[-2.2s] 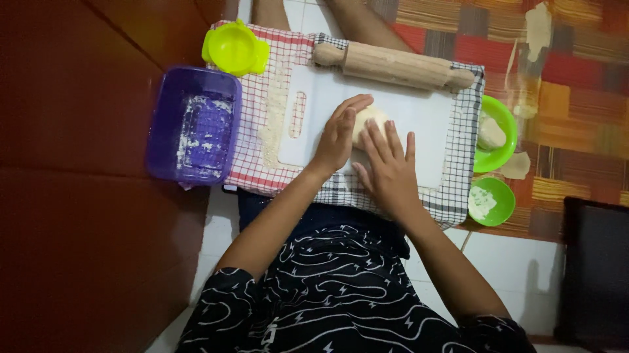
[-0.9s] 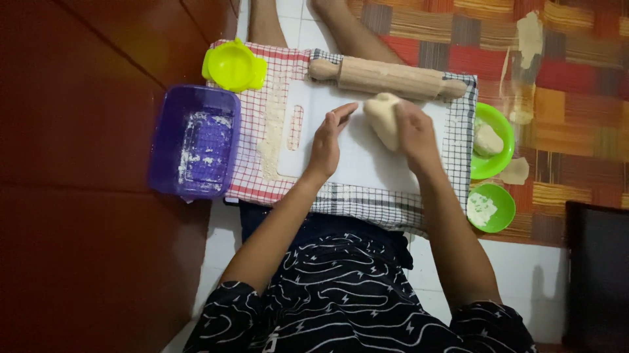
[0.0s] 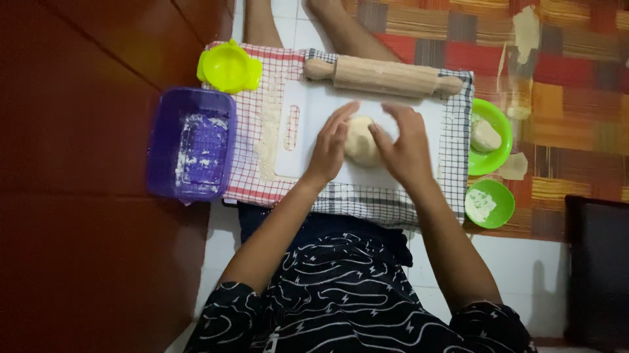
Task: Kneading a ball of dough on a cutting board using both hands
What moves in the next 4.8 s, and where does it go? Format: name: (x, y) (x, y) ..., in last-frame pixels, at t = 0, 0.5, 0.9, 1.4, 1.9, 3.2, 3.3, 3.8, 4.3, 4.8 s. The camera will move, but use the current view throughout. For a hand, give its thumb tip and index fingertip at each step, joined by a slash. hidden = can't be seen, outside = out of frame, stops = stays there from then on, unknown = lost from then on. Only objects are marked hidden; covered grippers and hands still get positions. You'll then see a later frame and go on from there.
large ball of pale dough: (362, 140) (352, 132) (359, 132) (371, 132) (371, 132) (375, 142) (371, 142) (363, 138) stops
left hand: (342, 122)/(359, 105) (301, 110)/(342, 92) (280, 115)/(337, 73) (268, 116)/(313, 72) (276, 137)/(331, 90) (383, 151)/(376, 111) (373, 145)/(376, 113) (306, 104)/(350, 97) (310, 104)/(352, 99) (311, 105)/(352, 102)
right hand: (369, 127)/(382, 107) (340, 158)/(351, 123) (341, 164)/(349, 122) (330, 179)/(327, 152) (369, 123)/(365, 120) (484, 201)/(489, 201) (476, 205)/(481, 210) (475, 207)/(478, 210) (485, 144)/(493, 140) (376, 115)/(379, 113)

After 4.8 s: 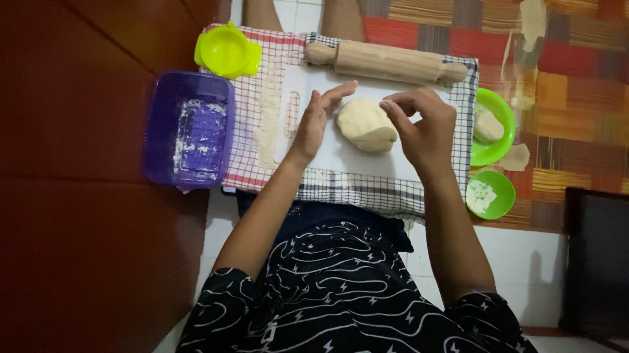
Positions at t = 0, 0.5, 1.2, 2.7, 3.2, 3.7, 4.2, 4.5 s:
large ball of pale dough: (367, 126) (354, 120) (363, 122) stops
left hand: (314, 90)/(356, 88) (315, 91)/(356, 89) (343, 100)/(361, 94) (343, 101)/(365, 98) (348, 104)/(367, 100) (344, 100)/(365, 97) stops
right hand: (381, 101)/(384, 98) (335, 152)/(359, 113) (364, 160)/(364, 130) (354, 164)/(365, 165) (366, 144)/(379, 123) (355, 135)/(367, 124) (358, 136)/(367, 122) (365, 130)/(369, 117)

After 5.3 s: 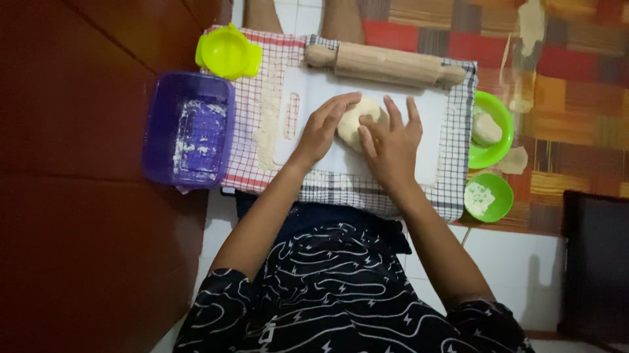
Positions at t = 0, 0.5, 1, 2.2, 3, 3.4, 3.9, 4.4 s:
large ball of pale dough: (358, 123) (360, 123) (359, 125) (358, 123) (359, 114) (348, 119) (353, 116) (400, 112)
left hand: (342, 103)/(362, 98) (346, 105)/(364, 98) (346, 105)/(363, 98) (344, 103)/(360, 95) (342, 100)/(358, 90) (321, 93)/(345, 80) (319, 92)/(347, 82) (327, 95)/(350, 83)
right hand: (363, 127)/(364, 121) (369, 121)/(372, 111) (371, 121)/(374, 106) (368, 122)/(367, 107) (353, 114)/(383, 76) (337, 133)/(343, 97) (346, 129)/(353, 93) (417, 88)/(409, 82)

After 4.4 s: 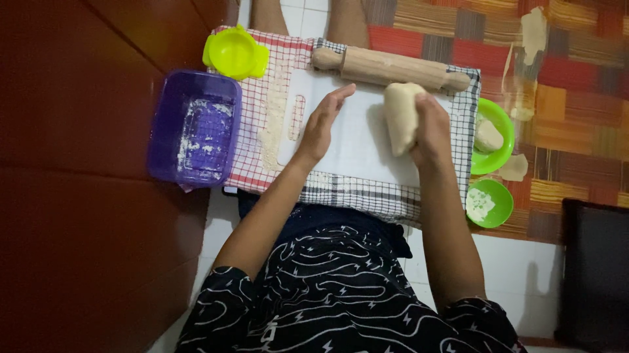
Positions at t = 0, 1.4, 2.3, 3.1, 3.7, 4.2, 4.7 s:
large ball of pale dough: (402, 118) (363, 115) (368, 129) (372, 111) stops
left hand: (331, 99)/(354, 88) (366, 113)/(361, 82) (379, 134)/(386, 107) (368, 115)/(363, 96) (370, 120)/(361, 97) (369, 118)/(354, 89) (368, 128)/(357, 77)
right hand: (419, 94)/(411, 88) (360, 123)/(359, 110) (378, 113)/(364, 99) (397, 107)/(384, 75) (367, 114)/(369, 88) (363, 123)/(372, 88) (366, 113)/(372, 88)

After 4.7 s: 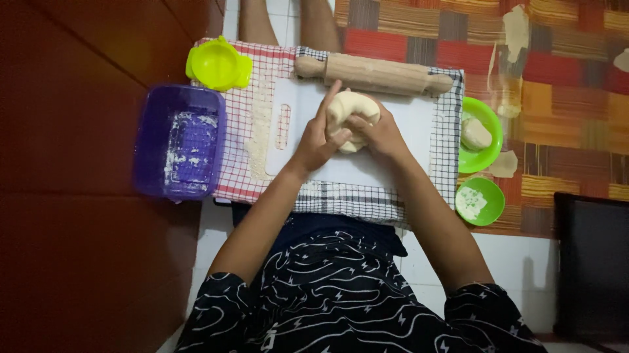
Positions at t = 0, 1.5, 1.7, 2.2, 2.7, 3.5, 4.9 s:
left hand: (351, 134)/(337, 83) (346, 113)/(346, 92) (348, 125)/(344, 90) (338, 113)/(328, 96) (345, 115)/(332, 76) (354, 122)/(346, 79) (336, 116)/(334, 87)
right hand: (350, 118)/(355, 92) (375, 95)/(336, 96) (356, 118)/(336, 116) (359, 149)/(340, 114) (348, 114)/(350, 106) (345, 109)/(350, 102) (347, 118)/(357, 89)

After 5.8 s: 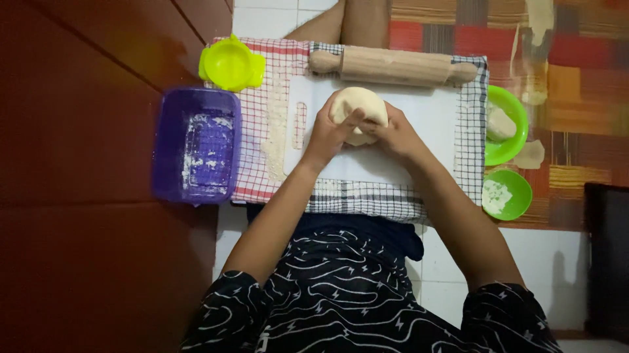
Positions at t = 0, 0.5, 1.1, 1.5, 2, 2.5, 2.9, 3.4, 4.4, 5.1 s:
large ball of pale dough: (360, 114) (360, 112) (362, 118) (362, 120) (365, 118) (371, 125) (371, 118) (369, 118) (364, 113) (360, 115)
left hand: (362, 109)/(354, 90) (348, 102)/(355, 86) (340, 95)/(364, 83) (346, 103)/(369, 87) (336, 99)/(372, 91) (367, 119)/(381, 100) (370, 122)/(367, 71) (352, 110)/(354, 68) (358, 104)/(356, 81) (369, 115)/(364, 83)
right hand: (359, 126)/(360, 110) (348, 131)/(355, 113) (379, 101)/(339, 107) (359, 121)/(359, 106) (356, 128)/(360, 113) (373, 118)/(360, 112) (363, 123)/(360, 107) (366, 116)/(364, 100) (388, 99)/(347, 91) (357, 131)/(353, 108)

